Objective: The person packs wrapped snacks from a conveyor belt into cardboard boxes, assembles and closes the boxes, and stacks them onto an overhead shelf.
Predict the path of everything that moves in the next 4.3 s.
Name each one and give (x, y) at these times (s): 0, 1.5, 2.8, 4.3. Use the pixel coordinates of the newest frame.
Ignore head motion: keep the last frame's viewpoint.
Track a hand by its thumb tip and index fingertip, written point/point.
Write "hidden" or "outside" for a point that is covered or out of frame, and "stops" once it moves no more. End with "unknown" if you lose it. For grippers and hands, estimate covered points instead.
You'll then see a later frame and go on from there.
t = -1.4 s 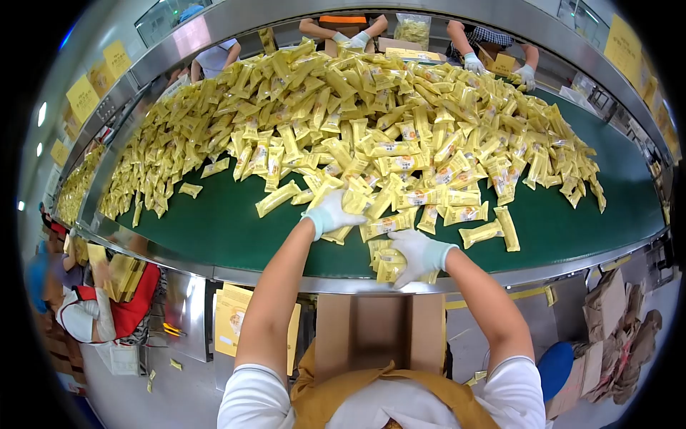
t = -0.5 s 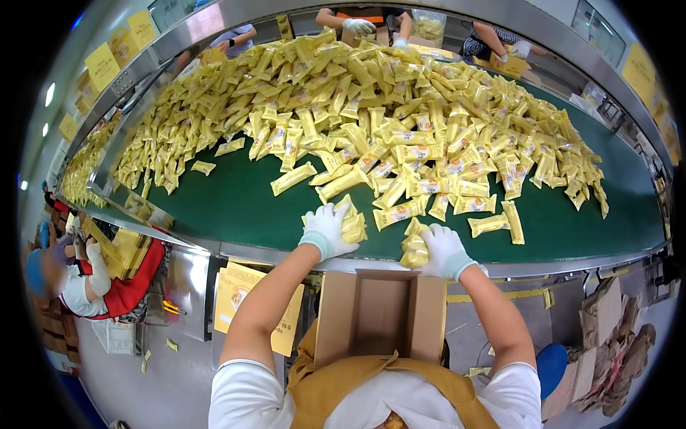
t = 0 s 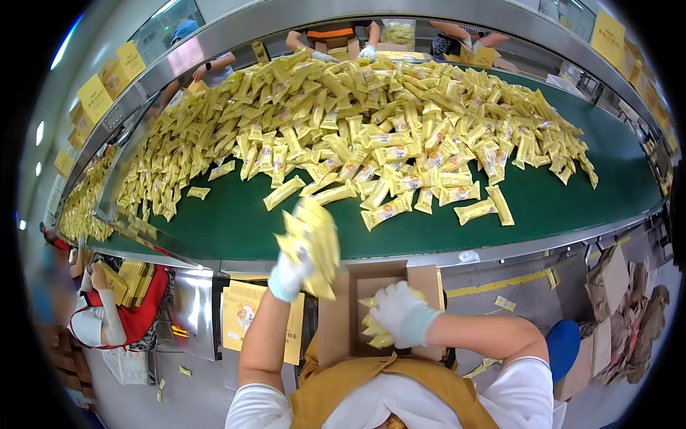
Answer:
bunch of yellow wrapped snacks: (384, 320) (368, 337) stops
bunch of yellow wrapped snacks: (311, 245) (360, 292) stops
bunch of yellow wrapped snacks: hidden (474, 203) (397, 223) (379, 215)
bunch of yellow wrapped snacks: hidden (389, 186) (335, 217) (326, 208)
left hand: (308, 252)/(320, 222) (409, 219)/(418, 179) (346, 225)/(339, 210) (326, 230)/(321, 198)
right hand: (395, 331)/(387, 315) (452, 191)/(460, 175) (398, 240)/(394, 223) (379, 235)/(381, 205)

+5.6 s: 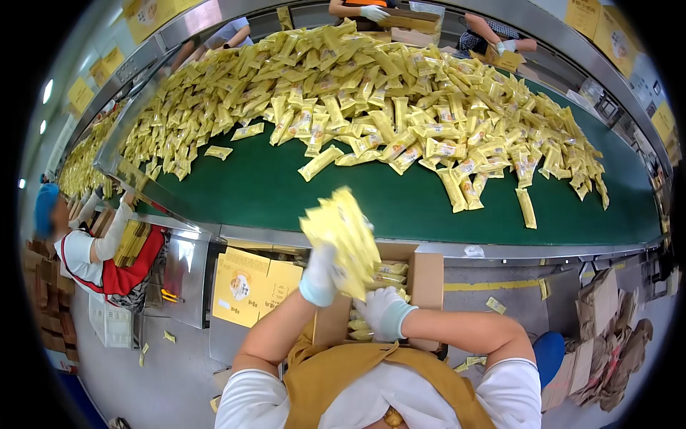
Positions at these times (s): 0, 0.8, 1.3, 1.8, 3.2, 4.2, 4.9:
bunch of yellow wrapped snacks: (342, 241) (382, 283) (366, 283) stops
bunch of yellow wrapped snacks: hidden hidden (458, 185) (425, 192) (410, 209) (414, 229) (427, 223)
loose cluster of yellow wrapped snacks: hidden hidden (361, 148) (338, 182) (324, 193) stops
left hand: (323, 240)/(350, 214) (375, 303)/(389, 263) (382, 166)/(376, 137) (354, 201)/(364, 179) (300, 211)/(295, 197) (296, 211)/(290, 198) (291, 210)/(287, 198)
right hand: (376, 330)/(360, 299) (382, 330)/(380, 316) (447, 173)/(472, 155) (407, 206)/(422, 174) (419, 209)/(412, 201) (412, 249)/(421, 204) (417, 244)/(434, 210)

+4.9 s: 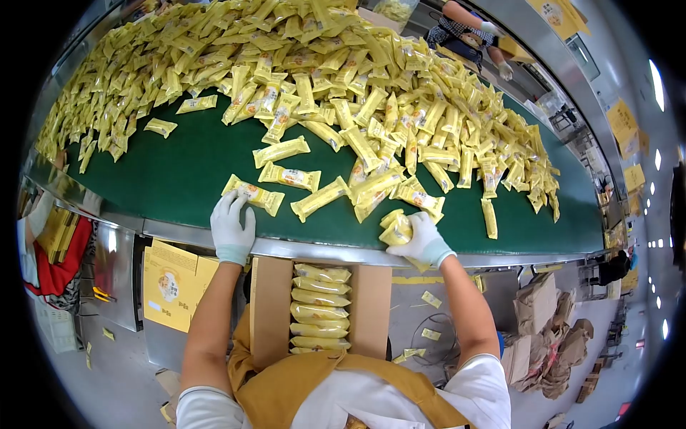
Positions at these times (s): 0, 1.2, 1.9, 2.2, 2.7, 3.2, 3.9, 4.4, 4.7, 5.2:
open cardboard box: (320, 309) (320, 309) (320, 309) (310, 295) (319, 274) (321, 107) hidden hidden hidden hidden
bunch of yellow wrapped snacks: (401, 232) (417, 246) (295, 328) (303, 335) (311, 322) (243, 100) hidden hidden hidden hidden
loose heap of yellow wrapped snacks: hidden hidden hidden hidden hidden hidden (338, 81) (337, 127) (305, 155) (284, 161)
left hand: (248, 210)/(243, 195) (240, 208)/(235, 199) (237, 209)/(233, 201) (236, 211)/(229, 199) (270, 313)/(263, 296) (238, 133)/(230, 101) outside (311, 114)/(295, 90) (270, 137)/(269, 110) (292, 252)/(297, 220)
right hand: (390, 254)/(408, 217) (450, 220)/(410, 214) (286, 354)/(287, 321) (329, 268)/(353, 245) (378, 280)/(379, 272) (455, 156)/(441, 147) outside (379, 123)/(397, 128) (340, 137)/(358, 133) (351, 220)/(378, 202)

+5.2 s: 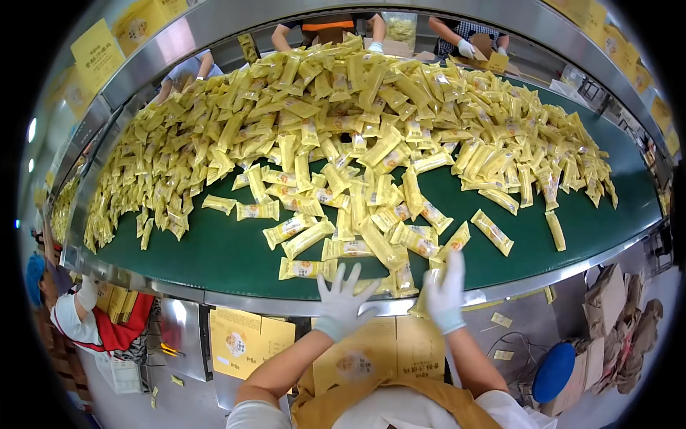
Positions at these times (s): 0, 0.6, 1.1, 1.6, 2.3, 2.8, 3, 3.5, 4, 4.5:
yellow printed carton: (377, 352) (375, 350) (376, 356) (420, 363) (420, 371) (362, 375) (367, 376) (364, 358) (378, 360) (352, 373)
left hand: (376, 311)/(377, 281) (317, 342)/(296, 328) (303, 353)/(296, 336) outside/(376, 427) outside (374, 389)/(379, 379) (367, 380)/(368, 356) (362, 404)/(365, 347) (335, 351)/(355, 347) (312, 368)/(315, 353)
right hand: (428, 272)/(451, 251) (451, 322)/(458, 311) (444, 343)/(443, 327) (500, 336)/(503, 310) (473, 355)/(481, 337) (390, 420)/(397, 379) (404, 405)/(425, 342) (461, 335)/(452, 315) (419, 361)/(433, 319) (387, 360)/(408, 328)

